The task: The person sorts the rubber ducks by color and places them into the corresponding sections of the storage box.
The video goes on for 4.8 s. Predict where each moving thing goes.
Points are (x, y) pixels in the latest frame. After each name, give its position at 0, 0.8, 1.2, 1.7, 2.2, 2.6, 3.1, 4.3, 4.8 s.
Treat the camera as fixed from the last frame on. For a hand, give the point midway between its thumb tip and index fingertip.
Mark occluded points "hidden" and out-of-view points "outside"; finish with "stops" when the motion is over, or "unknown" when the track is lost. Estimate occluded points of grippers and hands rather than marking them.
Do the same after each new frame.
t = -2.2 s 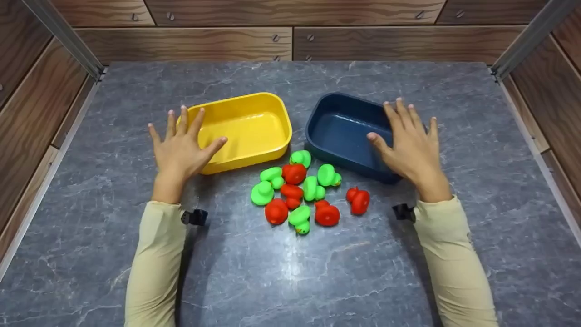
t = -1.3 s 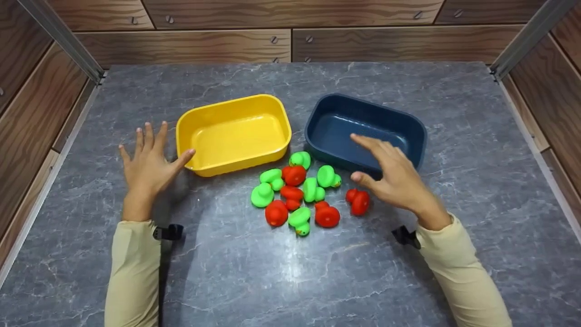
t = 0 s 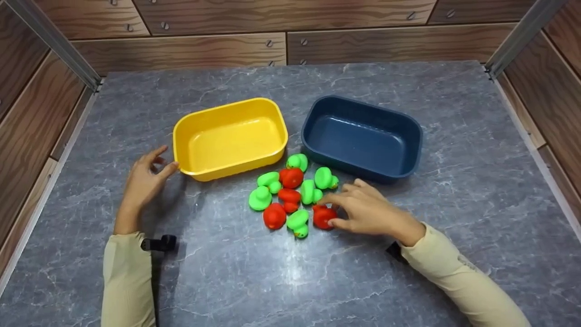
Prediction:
red rubber duck: (324, 217) (326, 216) (324, 206) (318, 184) (293, 151) (281, 129) (272, 125) (271, 137) (251, 136)
right hand: (330, 218) (335, 214) (336, 204) (329, 183) (307, 151) (297, 132) (288, 128) (291, 133) (311, 144)

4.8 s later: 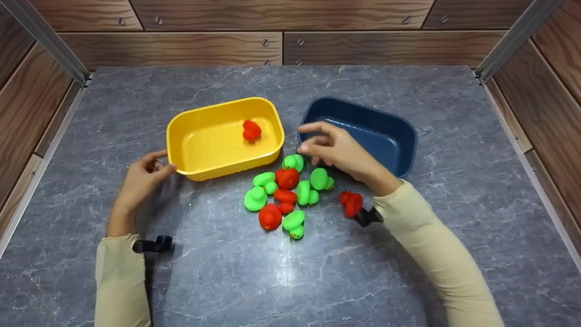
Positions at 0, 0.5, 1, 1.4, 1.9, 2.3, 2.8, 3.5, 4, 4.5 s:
red rubber duck: (351, 203) (351, 203) (351, 203) (351, 203) (351, 203) (352, 204) (350, 204) (340, 207) (334, 207) (334, 207)
right hand: (308, 145) (341, 179) (362, 197) (363, 204) (358, 204) (359, 204) (355, 205) (354, 207) (348, 206) (344, 206)

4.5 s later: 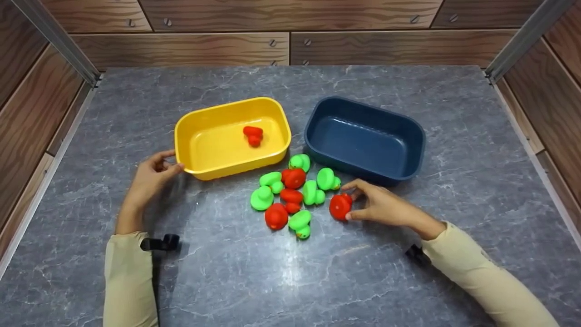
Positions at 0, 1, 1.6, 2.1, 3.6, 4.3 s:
red rubber duck: (341, 207) (343, 200) (345, 168) (316, 139) (272, 124) (254, 153)
right hand: (351, 206) (352, 203) (353, 173) (326, 145) (282, 130) (284, 150)

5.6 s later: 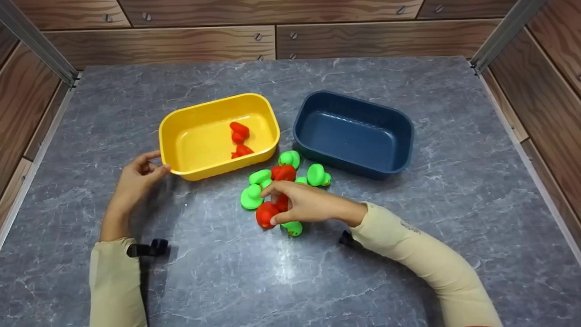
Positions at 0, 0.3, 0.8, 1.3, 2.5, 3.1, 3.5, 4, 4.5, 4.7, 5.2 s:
red rubber duck: (267, 214) (267, 214) (266, 215) (266, 216) (258, 175) (263, 138) (270, 122) (265, 120) (261, 122) (263, 142) (263, 142)
right hand: (276, 212) (274, 216) (276, 221) (277, 221) (273, 178) (277, 143) (282, 126) (276, 125) (273, 125) (273, 120) (285, 138)

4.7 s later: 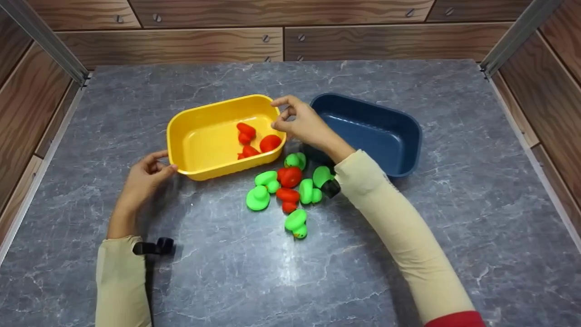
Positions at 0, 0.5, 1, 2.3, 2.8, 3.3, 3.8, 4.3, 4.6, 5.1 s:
right hand: (280, 122) (292, 140) (294, 170) (297, 199) stops

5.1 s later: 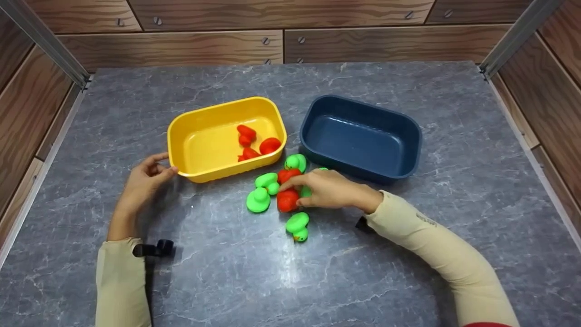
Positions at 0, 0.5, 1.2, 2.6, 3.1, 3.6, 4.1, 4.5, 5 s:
red rubber duck: (288, 200) (285, 199) (281, 172) (271, 110) (266, 110) (254, 119) stops
right hand: (298, 201) (297, 199) (293, 173) (285, 116) (280, 116) (281, 119) (287, 145) (294, 162) (300, 172)

